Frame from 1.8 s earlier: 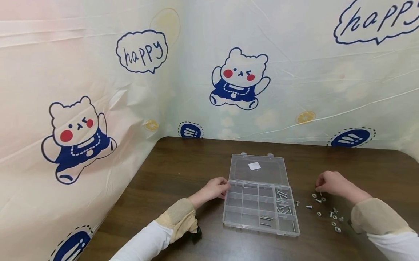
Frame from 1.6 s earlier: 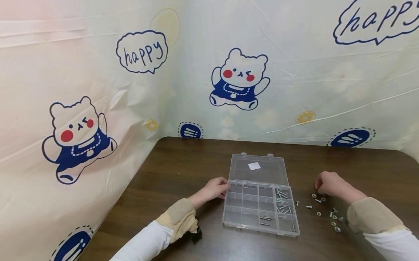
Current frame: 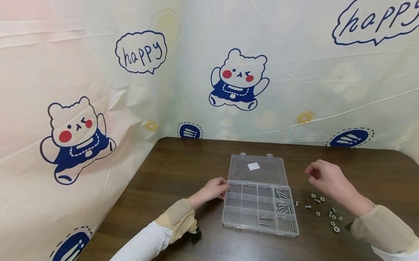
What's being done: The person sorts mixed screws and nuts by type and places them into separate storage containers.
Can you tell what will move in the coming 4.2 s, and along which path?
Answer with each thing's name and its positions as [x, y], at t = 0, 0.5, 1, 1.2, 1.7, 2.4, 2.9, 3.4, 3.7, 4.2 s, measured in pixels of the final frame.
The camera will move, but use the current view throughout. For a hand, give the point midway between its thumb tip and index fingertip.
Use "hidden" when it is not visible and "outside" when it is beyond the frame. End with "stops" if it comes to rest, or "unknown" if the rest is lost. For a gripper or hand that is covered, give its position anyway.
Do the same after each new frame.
long silver screw: [308, 175] [301, 173] [294, 173] [290, 175] [278, 184] [267, 198] [260, 205] stops
right hand: [304, 176] [295, 174] [289, 175] [286, 177] [271, 185] [261, 197] [262, 200] [268, 200] [276, 201] [291, 197]

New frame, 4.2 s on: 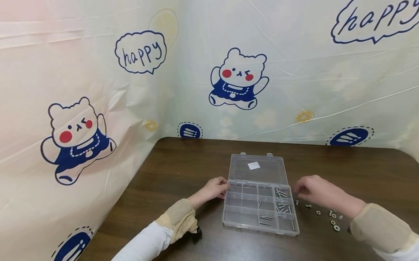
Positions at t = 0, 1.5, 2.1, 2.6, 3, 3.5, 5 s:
short silver screw: [308, 206] [306, 205] [303, 198] [296, 190] [288, 182] [275, 181] [261, 187]
right hand: [292, 196] [302, 207] [298, 198] [291, 191] [282, 185] [270, 184] [288, 193]

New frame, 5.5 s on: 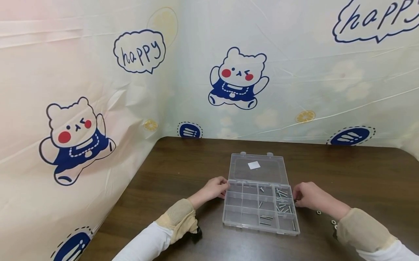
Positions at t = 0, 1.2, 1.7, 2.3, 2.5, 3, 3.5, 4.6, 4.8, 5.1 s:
short silver screw: [295, 200] [281, 180] [268, 183] [268, 190] stops
short silver screw: hidden hidden hidden hidden hidden [318, 199] [316, 198] [304, 186] [297, 182] [289, 180]
right hand: [290, 203] [274, 182] [264, 185] [279, 182] [286, 180] [302, 187] [311, 198] [298, 187] [292, 183] [283, 181]

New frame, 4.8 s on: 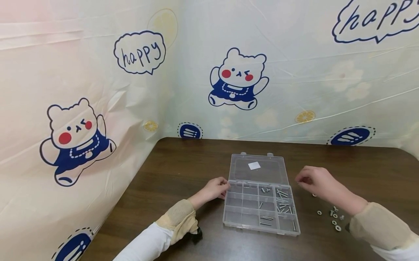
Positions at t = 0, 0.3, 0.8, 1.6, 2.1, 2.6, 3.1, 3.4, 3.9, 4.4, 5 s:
short silver screw: [297, 182] [289, 180] [271, 184] [270, 199] stops
short silver screw: [331, 212] [331, 212] [331, 212] [331, 212] [331, 212] [331, 212] [331, 212] [330, 211] [316, 189] [292, 181] [276, 181]
right hand: [292, 184] [283, 182] [265, 186] [278, 187] [299, 196] [317, 206] [324, 215] [324, 212] [311, 191] [287, 181] [268, 183]

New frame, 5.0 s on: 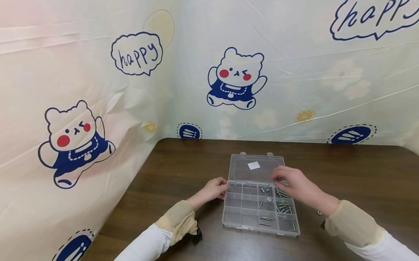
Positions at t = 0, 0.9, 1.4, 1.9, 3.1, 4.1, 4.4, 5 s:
short silver screw: [274, 181] [267, 193] hidden hidden hidden hidden hidden hidden
short silver screw: hidden hidden hidden [336, 209] [334, 208] [323, 191] [307, 186] [285, 179]
right hand: [267, 183] [266, 188] [284, 188] [305, 195] [328, 208] [317, 193] [302, 187] [279, 182]

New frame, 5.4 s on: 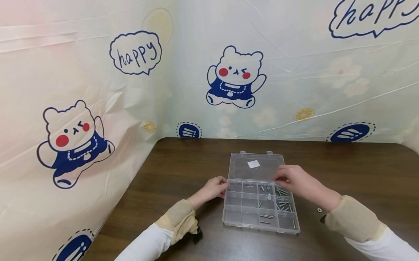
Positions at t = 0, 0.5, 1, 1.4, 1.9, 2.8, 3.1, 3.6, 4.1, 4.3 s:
short silver screw: [275, 181] [265, 197] stops
short silver screw: [342, 214] [342, 214] [342, 214] [342, 214] [342, 214] [329, 199] [323, 192] [308, 182] [285, 176] [276, 178]
right hand: [269, 183] [264, 182] [290, 186] [305, 193] [328, 205] unknown

